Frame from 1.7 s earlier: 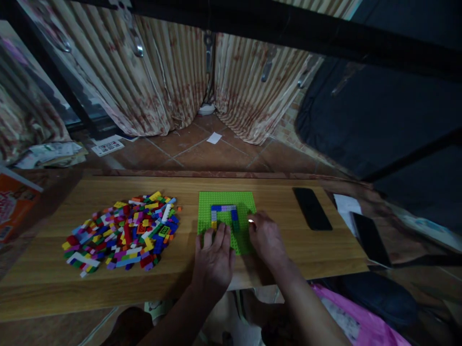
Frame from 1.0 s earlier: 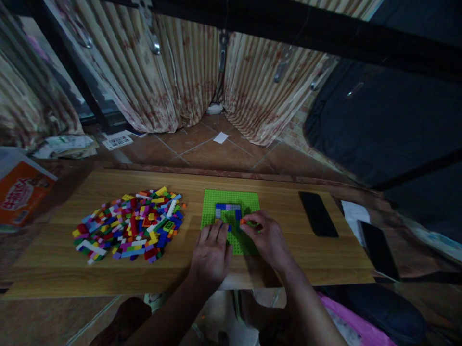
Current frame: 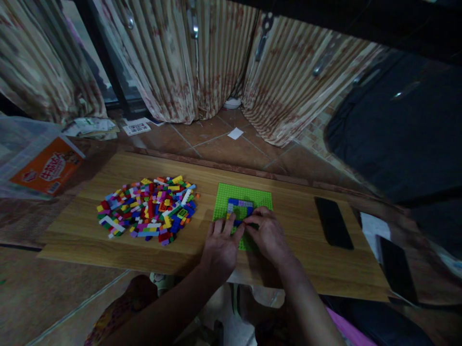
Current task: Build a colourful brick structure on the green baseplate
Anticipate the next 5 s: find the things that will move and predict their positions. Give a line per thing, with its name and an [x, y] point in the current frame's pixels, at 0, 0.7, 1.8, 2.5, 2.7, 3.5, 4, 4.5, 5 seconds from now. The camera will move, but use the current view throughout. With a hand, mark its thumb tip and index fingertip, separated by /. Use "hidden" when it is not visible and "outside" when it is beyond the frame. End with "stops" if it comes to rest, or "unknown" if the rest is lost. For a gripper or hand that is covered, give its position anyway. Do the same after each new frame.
left hand: [235, 241]/[244, 225] [235, 241]/[245, 226] [238, 240]/[245, 225] [234, 234]/[237, 216] [226, 223]/[228, 204] [236, 234]/[236, 208] [239, 237]/[238, 210] [238, 238]/[237, 209] [233, 234]/[230, 211]
right hand: [247, 225]/[242, 224] [248, 226]/[244, 222] [251, 222]/[250, 222] [256, 218]/[257, 217] [259, 211]/[260, 207] [254, 219]/[247, 209] [253, 223]/[244, 212] [250, 221]/[241, 217] [257, 220]/[246, 215]

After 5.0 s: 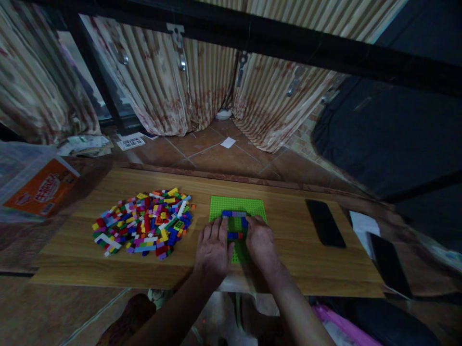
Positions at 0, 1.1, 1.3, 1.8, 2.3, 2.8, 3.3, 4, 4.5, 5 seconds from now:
blue brick: [186, 219] [186, 219] [186, 219] [186, 219] [187, 224] [194, 220] [246, 212] [226, 226] [225, 232] [226, 232]
left hand: [230, 242]/[226, 220] [223, 233]/[224, 220] [188, 214]/[191, 206] [164, 212]/[166, 207] [160, 209]/[165, 205] [170, 211]/[174, 207] [200, 220]/[205, 216] [215, 231]/[220, 223] stops
right hand: [253, 226]/[242, 222] [238, 217]/[234, 217] [213, 233]/[207, 231] [203, 232]/[196, 226] [190, 228]/[182, 222] [197, 227]/[191, 215] [249, 216]/[246, 206] [230, 232]/[227, 220] [226, 240]/[220, 229] [225, 240]/[223, 229]

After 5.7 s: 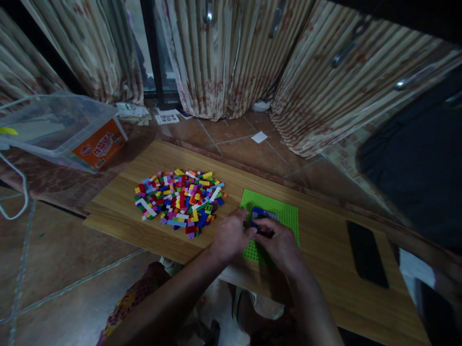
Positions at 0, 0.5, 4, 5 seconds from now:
blue brick: hidden hidden [214, 214] [260, 214]
left hand: [252, 229]/[249, 215] [251, 229]/[250, 222] [241, 226]/[252, 218] [256, 229]/[256, 213]
right hand: [253, 232]/[252, 224] [254, 234]/[251, 224] [220, 218]/[213, 217] [264, 217]/[260, 212]

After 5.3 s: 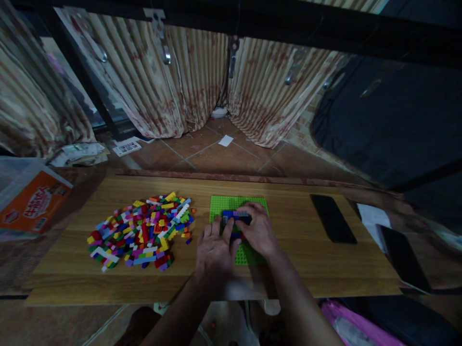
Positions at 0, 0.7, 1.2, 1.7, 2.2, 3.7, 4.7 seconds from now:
left hand: [236, 239]/[231, 219] [235, 238]/[231, 219] [235, 237]/[231, 219] [239, 239]/[229, 215] [240, 238]/[229, 216] [241, 242]/[233, 219] [147, 214]/[155, 215]
right hand: [239, 219]/[236, 212] [237, 213]/[239, 207] [237, 212]/[237, 209] [244, 215]/[241, 207] [241, 219]/[239, 208] [239, 214]/[240, 205] [188, 226]/[182, 224]

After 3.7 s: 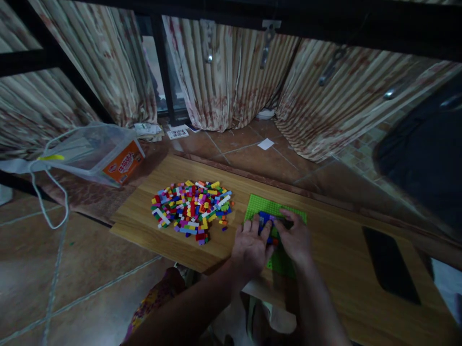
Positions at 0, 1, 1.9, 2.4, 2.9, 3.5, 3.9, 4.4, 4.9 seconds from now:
small lime green brick: hidden [223, 210] [258, 223] [279, 222] stops
left hand: [274, 246]/[270, 222] [206, 193]/[209, 196] [255, 221]/[252, 211] [255, 224]/[253, 217] [255, 226]/[254, 220] [255, 225]/[254, 218] [271, 245]/[273, 226] stops
right hand: [277, 219]/[279, 211] [228, 214]/[223, 211] [257, 228]/[255, 218] [278, 226]/[278, 220] [277, 228]/[275, 221] [288, 222]/[284, 221] [284, 222]/[282, 223] stops

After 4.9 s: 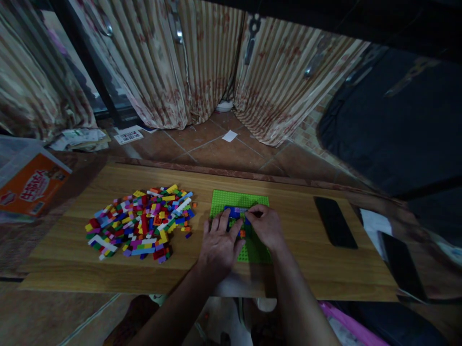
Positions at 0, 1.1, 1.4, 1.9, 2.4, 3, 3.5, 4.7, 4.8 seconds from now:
left hand: [242, 240]/[242, 221] [241, 239]/[242, 221] [235, 233]/[233, 214] [235, 234]/[233, 214] [235, 233]/[233, 214] [235, 234]/[234, 215] [235, 236]/[233, 216] [184, 212]/[182, 200] [182, 212]/[178, 201]
right hand: [248, 212]/[247, 214] [248, 213]/[247, 215] [248, 219]/[248, 217] [247, 219]/[246, 219] [246, 219]/[246, 220] [245, 219]/[245, 221] [244, 219]/[245, 221] [238, 206]/[239, 209] [245, 204]/[245, 208]

